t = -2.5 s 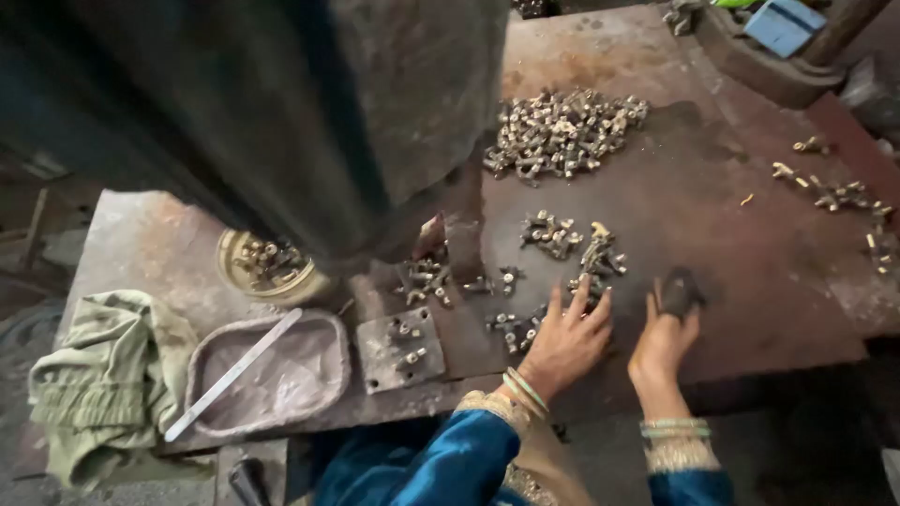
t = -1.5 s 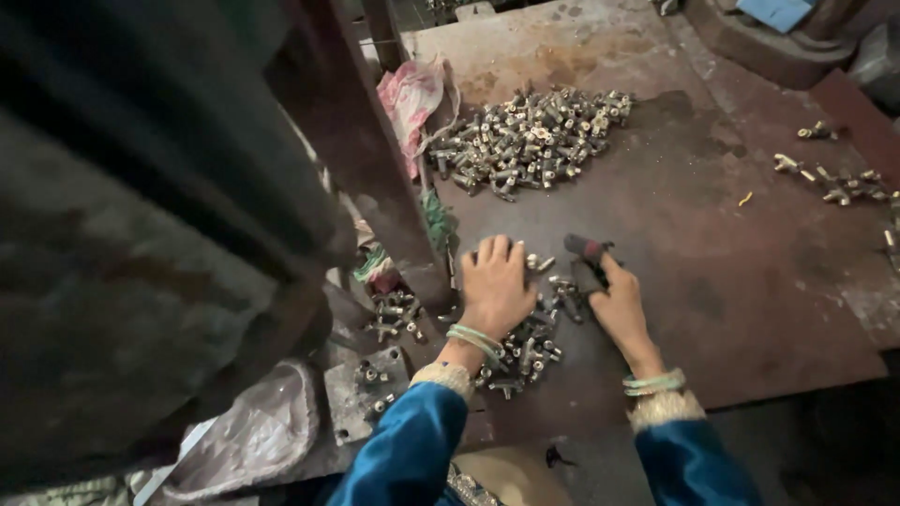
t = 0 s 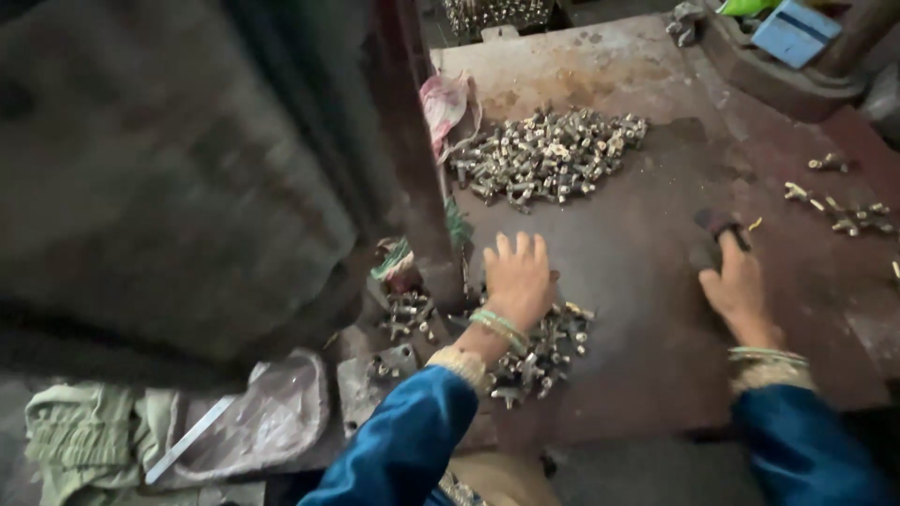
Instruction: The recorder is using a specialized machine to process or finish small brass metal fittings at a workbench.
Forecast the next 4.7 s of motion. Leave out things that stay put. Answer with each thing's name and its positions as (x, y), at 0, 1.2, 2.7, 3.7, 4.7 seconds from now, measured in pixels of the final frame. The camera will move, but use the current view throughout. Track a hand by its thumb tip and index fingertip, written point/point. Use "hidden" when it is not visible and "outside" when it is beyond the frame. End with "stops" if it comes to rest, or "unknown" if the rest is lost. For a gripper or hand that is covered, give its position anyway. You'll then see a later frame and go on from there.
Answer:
second handful of brass fittings: (489, 166) (489, 166) (531, 238) hidden hidden
left hand: (553, 275)/(536, 235) (466, 80)/(464, 82) (584, 239)/(558, 202) (551, 193)/(556, 192) (534, 205)/(536, 204)
right hand: (716, 262)/(721, 229) (711, 287)/(721, 248) stops

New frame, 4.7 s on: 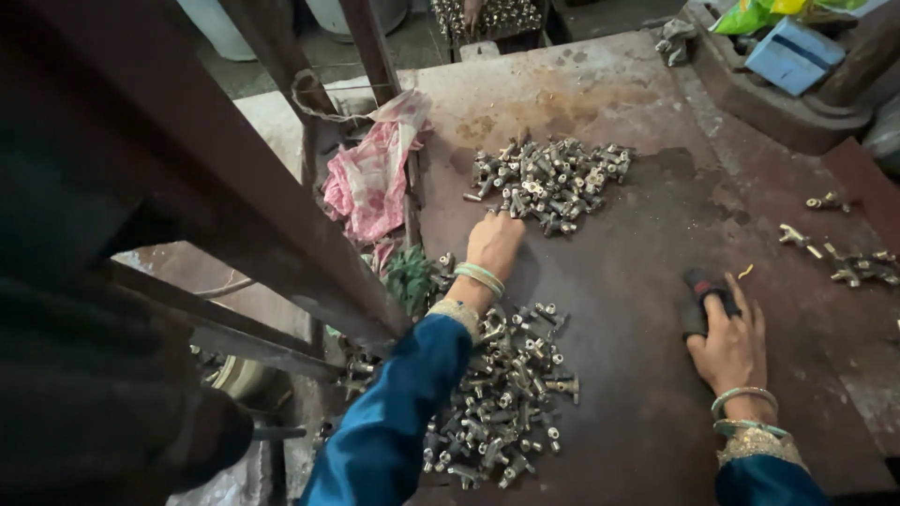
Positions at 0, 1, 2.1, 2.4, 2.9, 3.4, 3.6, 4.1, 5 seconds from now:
third handful of brass fittings: hidden hidden hidden hidden hidden (548, 209) (548, 209) (551, 196) (521, 279)
left hand: (507, 239)/(509, 238) (500, 336)/(494, 328) (466, 283)/(459, 265) (480, 293)/(469, 283) (490, 394)/(482, 363) (549, 273)/(534, 216) (569, 240)/(548, 183) (587, 222)/(562, 185) (545, 299)/(538, 261)

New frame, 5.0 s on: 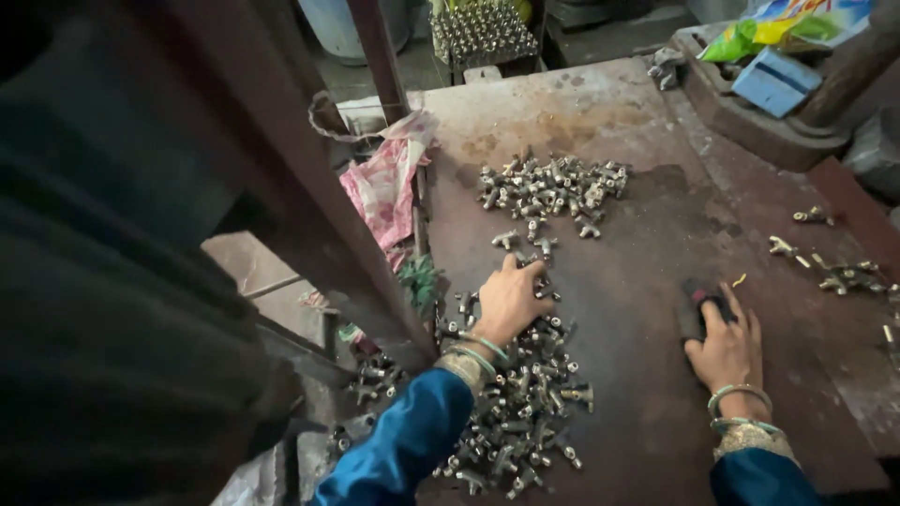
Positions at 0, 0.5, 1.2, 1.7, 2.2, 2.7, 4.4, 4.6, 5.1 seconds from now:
fourth handful of brass fittings: (523, 236) (523, 236) (526, 223) (535, 237) (525, 256) (507, 343) hidden hidden hidden
small brass tee fitting: hidden hidden hidden hidden hidden hidden (371, 462) (371, 462) (374, 422)
left hand: (549, 305)/(542, 268) (553, 276)/(529, 247) (543, 241)/(529, 203) (557, 252)/(549, 212) (538, 275)/(533, 229) (518, 379)/(520, 333) unknown
right hand: (694, 339)/(701, 300) (694, 345)/(702, 310) (697, 346)/(705, 307) (697, 344)/(705, 304) (695, 341)/(704, 303) (693, 337)/(701, 298) (593, 442)/(607, 417) outside/(443, 459) (408, 464)/(398, 417)

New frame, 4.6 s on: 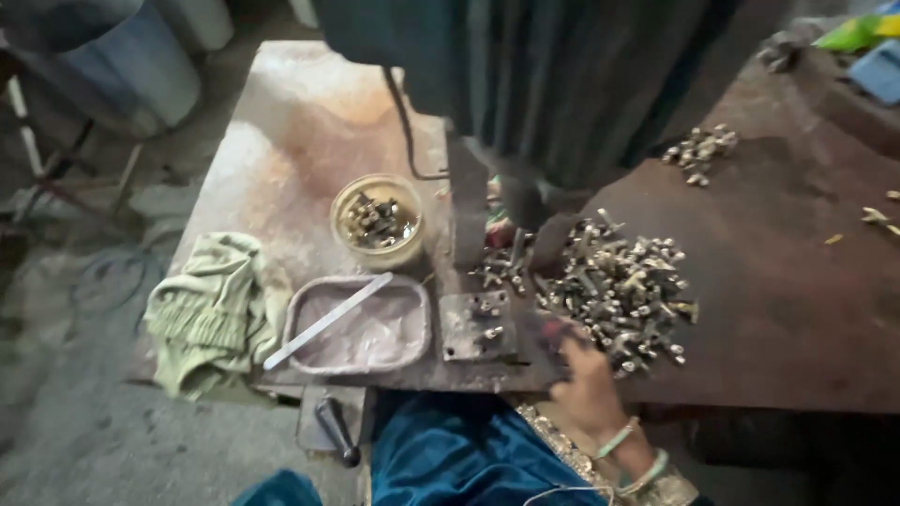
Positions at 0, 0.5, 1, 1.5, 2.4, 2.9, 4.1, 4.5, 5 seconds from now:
small brass tee fitting: (488, 335) (492, 306) (513, 281) (511, 264) (500, 292) (511, 269) (525, 265) (520, 275) (511, 264)
small brass tee fitting: hidden hidden hidden hidden (561, 378) (527, 331) (474, 333) stops
small metal pin: hidden hidden hidden hidden hidden hidden hidden (373, 331) (440, 347)
right hand: (566, 378)/(558, 338) (519, 343)/(514, 305) (526, 310)/(516, 272) (519, 293)/(512, 266) (530, 284)/(515, 265) (545, 281)/(506, 257) (533, 295)/(519, 271) (523, 298)/(509, 262) (520, 305)/(503, 272)

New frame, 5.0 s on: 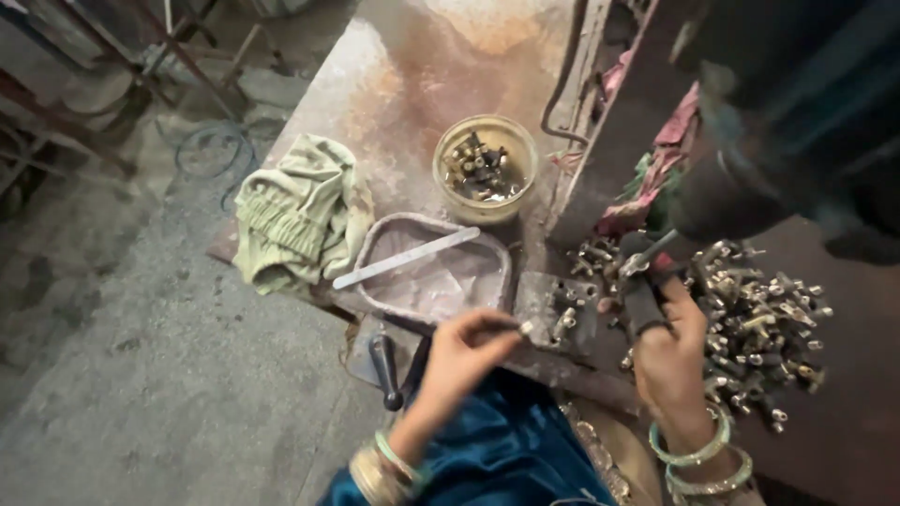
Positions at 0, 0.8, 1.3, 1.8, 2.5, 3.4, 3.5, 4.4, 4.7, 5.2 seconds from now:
small brass tee fitting: (565, 294) (548, 309) (538, 319) (583, 283) hidden (620, 273) (628, 281) (589, 284) (606, 287) (625, 266)
left hand: (512, 343)/(514, 331) (558, 321)/(581, 295) (547, 338)/(539, 307) (588, 312)/(581, 267) (551, 309)/(550, 291) (640, 292)/(642, 261) (644, 294)/(647, 265) (666, 364)/(675, 348) (646, 392)/(663, 363) (587, 353)/(604, 325)
right hand: (636, 314)/(630, 272) (639, 300)/(628, 268) (642, 314)/(629, 275) (636, 298)/(628, 274) (622, 389)/(599, 346) (628, 311)/(634, 278) (631, 312)/(638, 278) (653, 319)/(659, 277) (657, 305)/(635, 300) (669, 300)/(639, 272)

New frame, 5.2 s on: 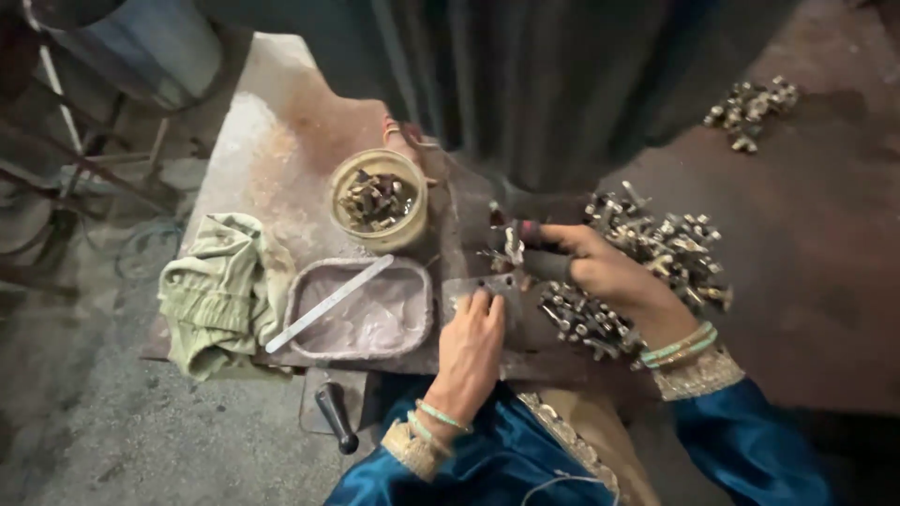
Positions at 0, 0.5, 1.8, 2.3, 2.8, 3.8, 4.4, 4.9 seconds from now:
small metal pin: hidden hidden (394, 292) (411, 315) (403, 310) (414, 312) hidden hidden
left hand: (494, 338)/(502, 307) (553, 335)/(552, 324) (393, 322)/(397, 312) (401, 325)/(403, 313) (402, 322)/(401, 309) (402, 326)/(404, 314) (468, 335)/(463, 325) (463, 309)/(457, 287)

